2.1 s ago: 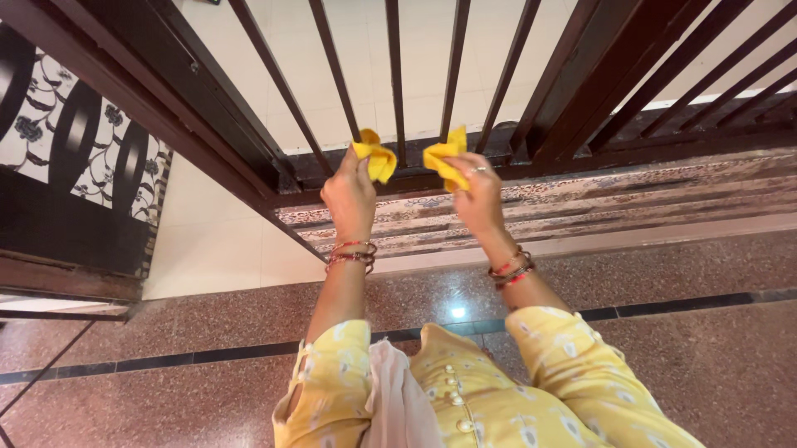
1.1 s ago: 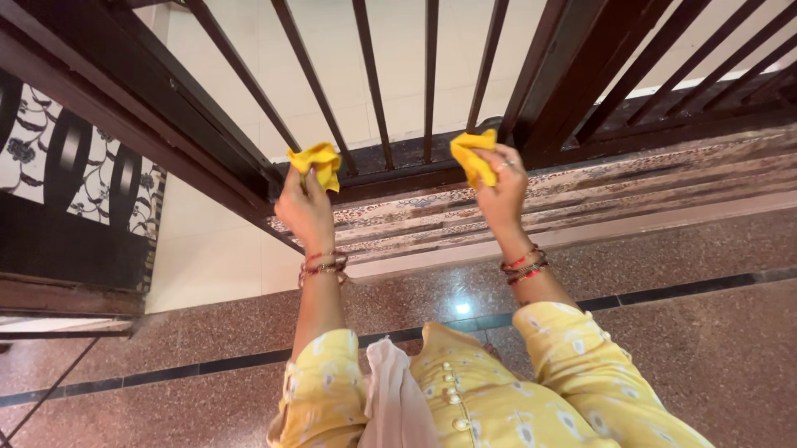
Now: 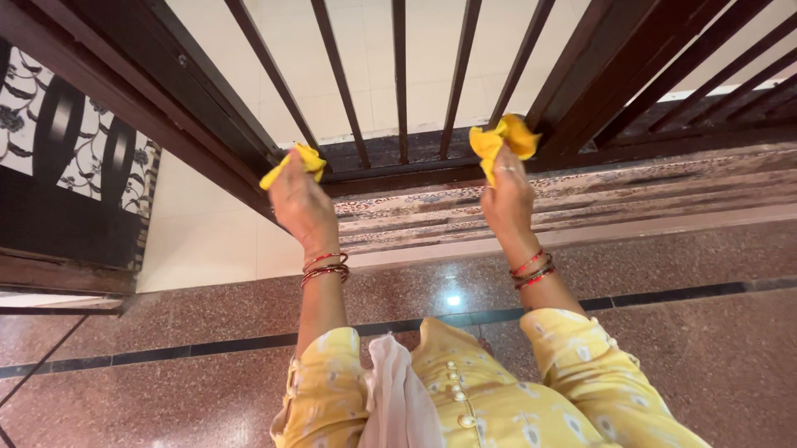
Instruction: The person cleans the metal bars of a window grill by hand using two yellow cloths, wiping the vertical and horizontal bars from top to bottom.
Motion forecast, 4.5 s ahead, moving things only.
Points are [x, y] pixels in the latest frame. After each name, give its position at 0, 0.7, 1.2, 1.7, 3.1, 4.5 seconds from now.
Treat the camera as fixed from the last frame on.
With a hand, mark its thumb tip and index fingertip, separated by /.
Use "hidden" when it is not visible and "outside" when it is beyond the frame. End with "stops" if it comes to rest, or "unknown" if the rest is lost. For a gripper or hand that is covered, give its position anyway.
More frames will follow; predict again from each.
yellow cloth: [299, 163] [319, 149] [340, 140] [347, 140] [356, 145] [327, 149]
yellow cloth: [502, 143] [482, 156] [463, 152] [424, 159] [478, 145] [500, 130]
left hand: [305, 176]/[295, 152] [319, 172]/[324, 161] [338, 150]/[339, 155] [341, 154]/[347, 154] [343, 163]/[346, 158] [338, 154]/[335, 147]
right hand: [493, 179]/[499, 147] [480, 186]/[477, 157] [456, 183]/[460, 163] [423, 184]/[420, 165] [448, 168]/[464, 169] [509, 153]/[511, 112]

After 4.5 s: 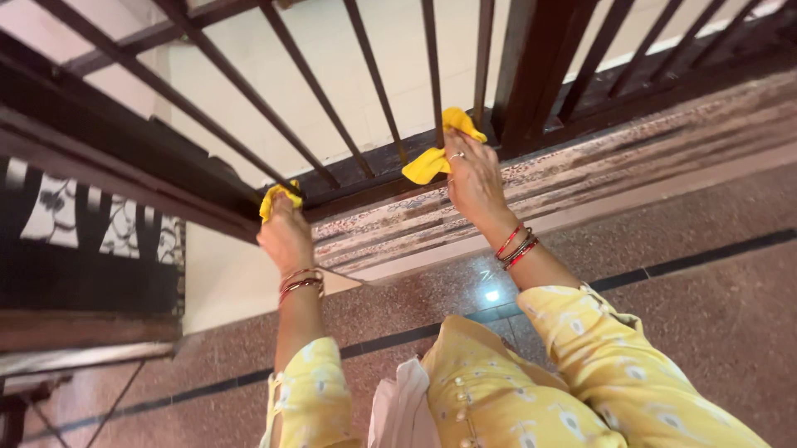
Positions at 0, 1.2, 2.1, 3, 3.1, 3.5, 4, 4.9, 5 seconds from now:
yellow cloth: [280, 197] [327, 189] [320, 190] [321, 189] [322, 190] [311, 190] [314, 188] stops
yellow cloth: [443, 147] [413, 180] [384, 192] [383, 185] [378, 187] [417, 170] [416, 166] [495, 119] [493, 83]
left hand: [292, 200]/[288, 192] [323, 195]/[326, 195] [328, 193]/[328, 192] [329, 194]/[331, 196] [329, 198]/[330, 194] [328, 195]/[316, 177] [328, 199]/[315, 176] [325, 195]/[319, 185] [324, 194]/[320, 186]
right hand: [458, 168]/[450, 128] [427, 193]/[412, 163] [394, 213]/[372, 188] [398, 206]/[381, 180] [396, 204]/[379, 176] [419, 196]/[410, 164] [427, 189]/[410, 160] [496, 125]/[517, 98] [495, 93]/[525, 59]

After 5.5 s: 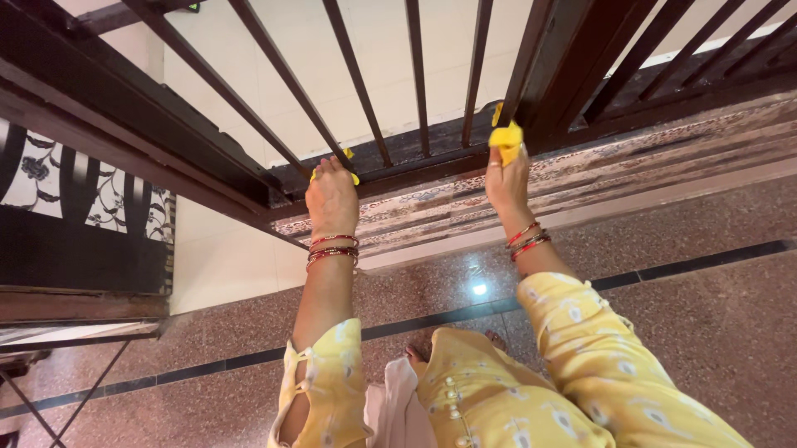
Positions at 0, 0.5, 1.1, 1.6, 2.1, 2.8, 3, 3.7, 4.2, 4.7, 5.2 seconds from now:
yellow cloth: [339, 165] [341, 163] [338, 165] [336, 164] [331, 165] [327, 167] [327, 166] [328, 169] [328, 172] [327, 170] [313, 125]
yellow cloth: [506, 137] [497, 144] [449, 134] [438, 120] [411, 126] [375, 112] [357, 94] [379, 176] [358, 131] [383, 155] [392, 154]
left hand: [338, 175]/[331, 159] [338, 172]/[330, 160] [338, 175]/[331, 160] [338, 176]/[328, 157] [339, 175]/[328, 158] [344, 176]/[329, 156] [341, 175]/[333, 164] [340, 180]/[327, 159] [341, 181]/[328, 160] [335, 186]/[324, 162] [326, 147]/[292, 117]
right hand: [497, 144]/[499, 129] [509, 153]/[514, 121] [453, 140]/[471, 106] [443, 144]/[439, 122] [422, 130]/[420, 101] [383, 128]/[382, 85] [380, 123]/[369, 83] [382, 194]/[386, 147] [368, 132]/[370, 127] [402, 169]/[392, 152] [398, 170]/[400, 158]

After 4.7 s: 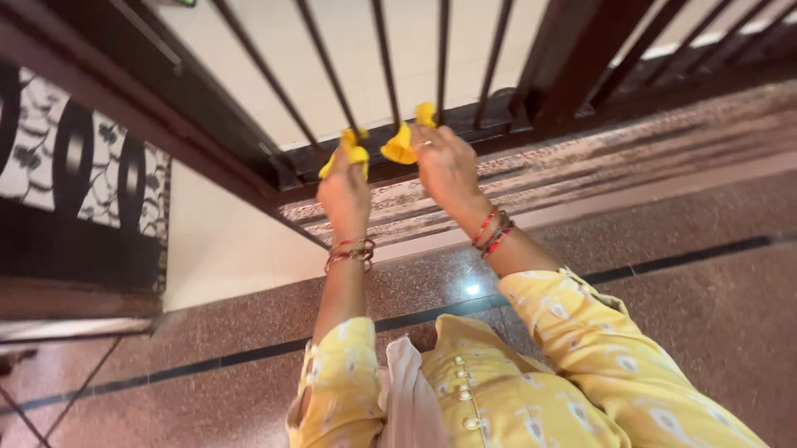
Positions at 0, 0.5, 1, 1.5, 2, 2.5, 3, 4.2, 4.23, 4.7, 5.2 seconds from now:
yellow cloth: [349, 152] [349, 99] [363, 116] [281, 159] [320, 141] [283, 171] [273, 145] [326, 164] [326, 165] [331, 167] [333, 161]
yellow cloth: [407, 137] [414, 138] [421, 140] [416, 136] [415, 139] [417, 136] [418, 138] [455, 160] [465, 157] [386, 159] hidden
left hand: [356, 167]/[346, 144] [360, 121]/[329, 89] [373, 118]/[356, 103] [306, 163]/[297, 150] [326, 150]/[320, 145] [295, 175]/[290, 167] [283, 157]/[276, 147] [327, 185]/[315, 152] stops
right hand: [426, 151]/[416, 134] [420, 154]/[421, 142] [428, 152]/[426, 135] [424, 146]/[423, 131] [428, 150]/[421, 131] [427, 148]/[421, 132] [430, 151]/[424, 130] [461, 165]/[456, 156] [472, 163]/[464, 152] [401, 193]/[387, 178] [342, 197]/[334, 187]

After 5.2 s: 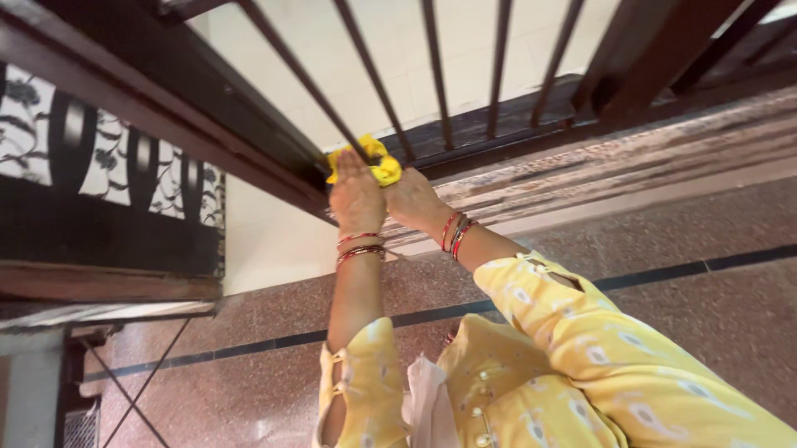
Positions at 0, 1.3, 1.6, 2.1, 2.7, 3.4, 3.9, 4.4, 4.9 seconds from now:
yellow cloth: [367, 159] [350, 166] [350, 165] [352, 161] [356, 164] [356, 165] [356, 163] [354, 164] [349, 167]
yellow cloth: hidden [562, 106] [563, 101] [516, 108] [469, 76] [483, 140] [421, 110] [446, 151] [373, 129]
left hand: [363, 179]/[348, 149] [403, 211]/[341, 164] [404, 210]/[340, 162] [406, 209]/[343, 160] [409, 213]/[346, 160] [406, 213]/[346, 156] stops
right hand: [377, 196]/[369, 186] [563, 125]/[563, 108] [564, 123]/[567, 89] [523, 119]/[536, 91] [483, 96]/[491, 60] [483, 153]/[477, 129] [436, 121]/[439, 93] [452, 158]/[447, 145] [385, 138]/[385, 112]

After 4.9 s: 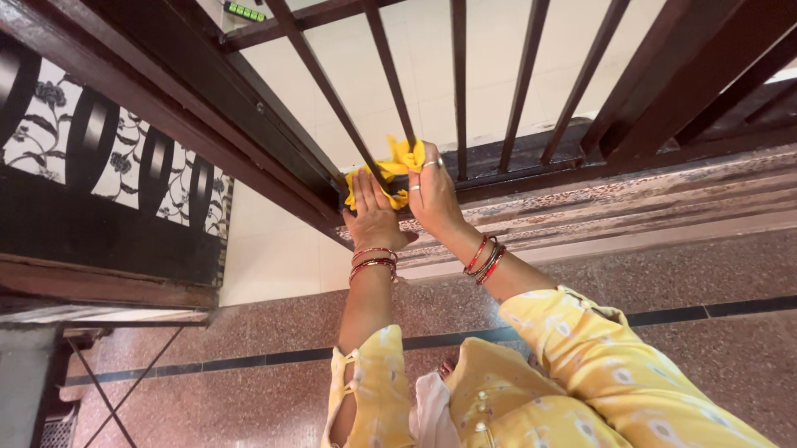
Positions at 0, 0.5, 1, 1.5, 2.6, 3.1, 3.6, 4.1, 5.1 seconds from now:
yellow cloth: [371, 189] [376, 185] [373, 188] [373, 187] [377, 193] [405, 186] [408, 185] [412, 179] [455, 172]
yellow cloth: [403, 156] [425, 168] [442, 161] [479, 157] [454, 181] [455, 179] [454, 179] [471, 172] [508, 190]
left hand: [420, 238]/[367, 173] [418, 240]/[366, 174] [418, 240]/[365, 174] [416, 241]/[364, 175] [385, 214]/[367, 187] [418, 212]/[399, 173] [445, 236]/[404, 183] [426, 195]/[413, 179] [454, 186]/[447, 158]
right hand: [415, 166]/[417, 141] [437, 194]/[430, 165] [472, 170]/[448, 141] [499, 173]/[488, 157] [474, 180]/[467, 157] [472, 178]/[467, 154] [475, 182]/[466, 155] [491, 199]/[472, 177] [532, 195]/[524, 171]

